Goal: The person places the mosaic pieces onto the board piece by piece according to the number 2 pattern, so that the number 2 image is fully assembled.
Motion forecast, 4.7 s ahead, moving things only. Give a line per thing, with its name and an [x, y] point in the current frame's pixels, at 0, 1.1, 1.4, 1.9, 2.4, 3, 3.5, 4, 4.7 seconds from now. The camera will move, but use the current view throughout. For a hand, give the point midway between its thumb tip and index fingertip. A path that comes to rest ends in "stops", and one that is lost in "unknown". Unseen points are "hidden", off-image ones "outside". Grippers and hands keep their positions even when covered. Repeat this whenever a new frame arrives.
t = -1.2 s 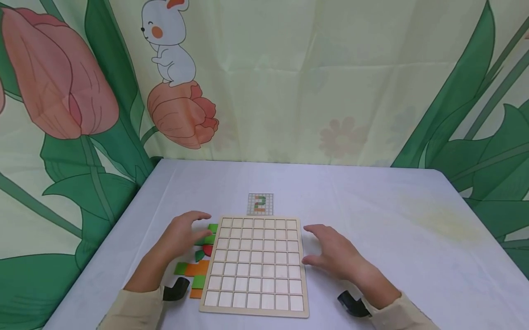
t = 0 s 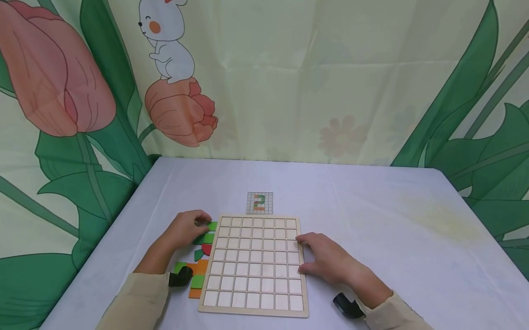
light green square tile: [212, 225] [209, 223] [207, 222] [222, 225] [238, 233] [244, 233] stops
left hand: [211, 226] [210, 223] [209, 224] [224, 229] [241, 235] [247, 234] stops

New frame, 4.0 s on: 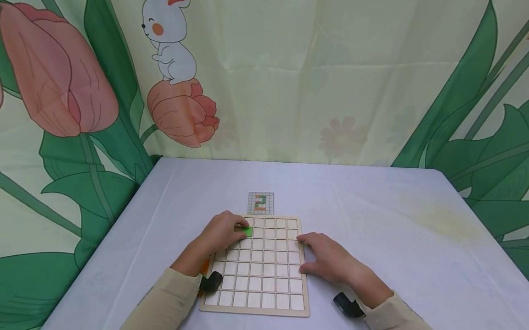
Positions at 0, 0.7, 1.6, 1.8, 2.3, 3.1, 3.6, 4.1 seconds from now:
light green square tile: [210, 238] [210, 238] [210, 238] [210, 238] [210, 238] [210, 237] [210, 235] [212, 226]
left hand: [250, 234] [249, 233] [224, 230] [218, 231] [211, 236] [212, 238] [213, 237] [214, 228]

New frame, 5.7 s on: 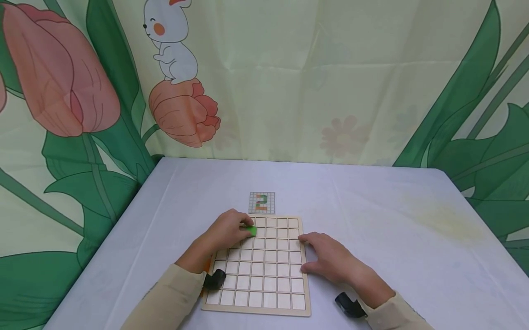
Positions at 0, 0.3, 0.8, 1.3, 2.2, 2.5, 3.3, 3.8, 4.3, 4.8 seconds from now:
left hand: [255, 232] [259, 232] [264, 233] [263, 233] [249, 228] [237, 227] [212, 233] [206, 238] stops

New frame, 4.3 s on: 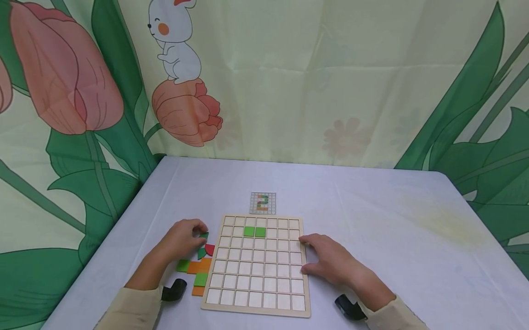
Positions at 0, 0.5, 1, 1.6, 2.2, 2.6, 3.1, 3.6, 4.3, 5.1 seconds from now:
dark green quarter-circle tile: [203, 236] [207, 233] [207, 232] [212, 229] [227, 225] [238, 224] [250, 227] [261, 228] [271, 232] [272, 233]
left hand: [209, 238] [210, 235] [209, 234] [214, 229] [231, 227] [242, 226] [253, 228] [265, 229] [275, 232] [277, 235]

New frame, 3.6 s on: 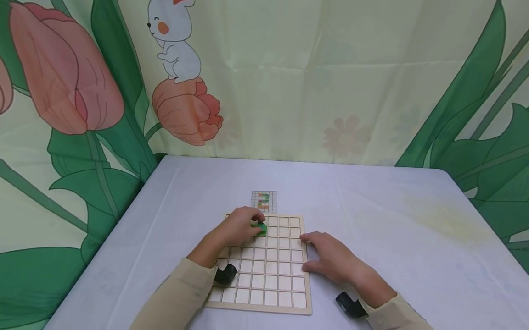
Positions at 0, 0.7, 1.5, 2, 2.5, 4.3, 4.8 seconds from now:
dark green quarter-circle tile: [262, 226] [272, 230] stops
left hand: [266, 228] [276, 230] [278, 233] [274, 231] [251, 227] [208, 254] [208, 260]

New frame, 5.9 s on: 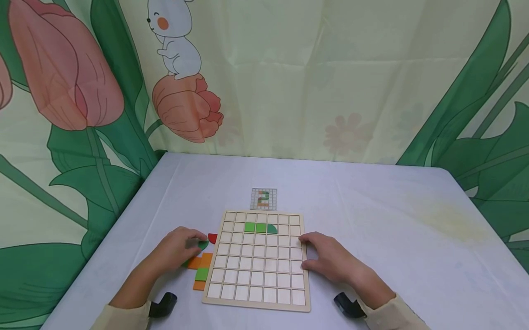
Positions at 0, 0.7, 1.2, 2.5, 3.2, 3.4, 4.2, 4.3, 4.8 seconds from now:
orange square tile: [206, 260] [207, 258] [205, 252] [224, 239] [255, 237] [262, 237] [271, 241] stops
left hand: [206, 249] [211, 255] [209, 255] [228, 243] [260, 239] [267, 240] [277, 243] [277, 242] [276, 238]

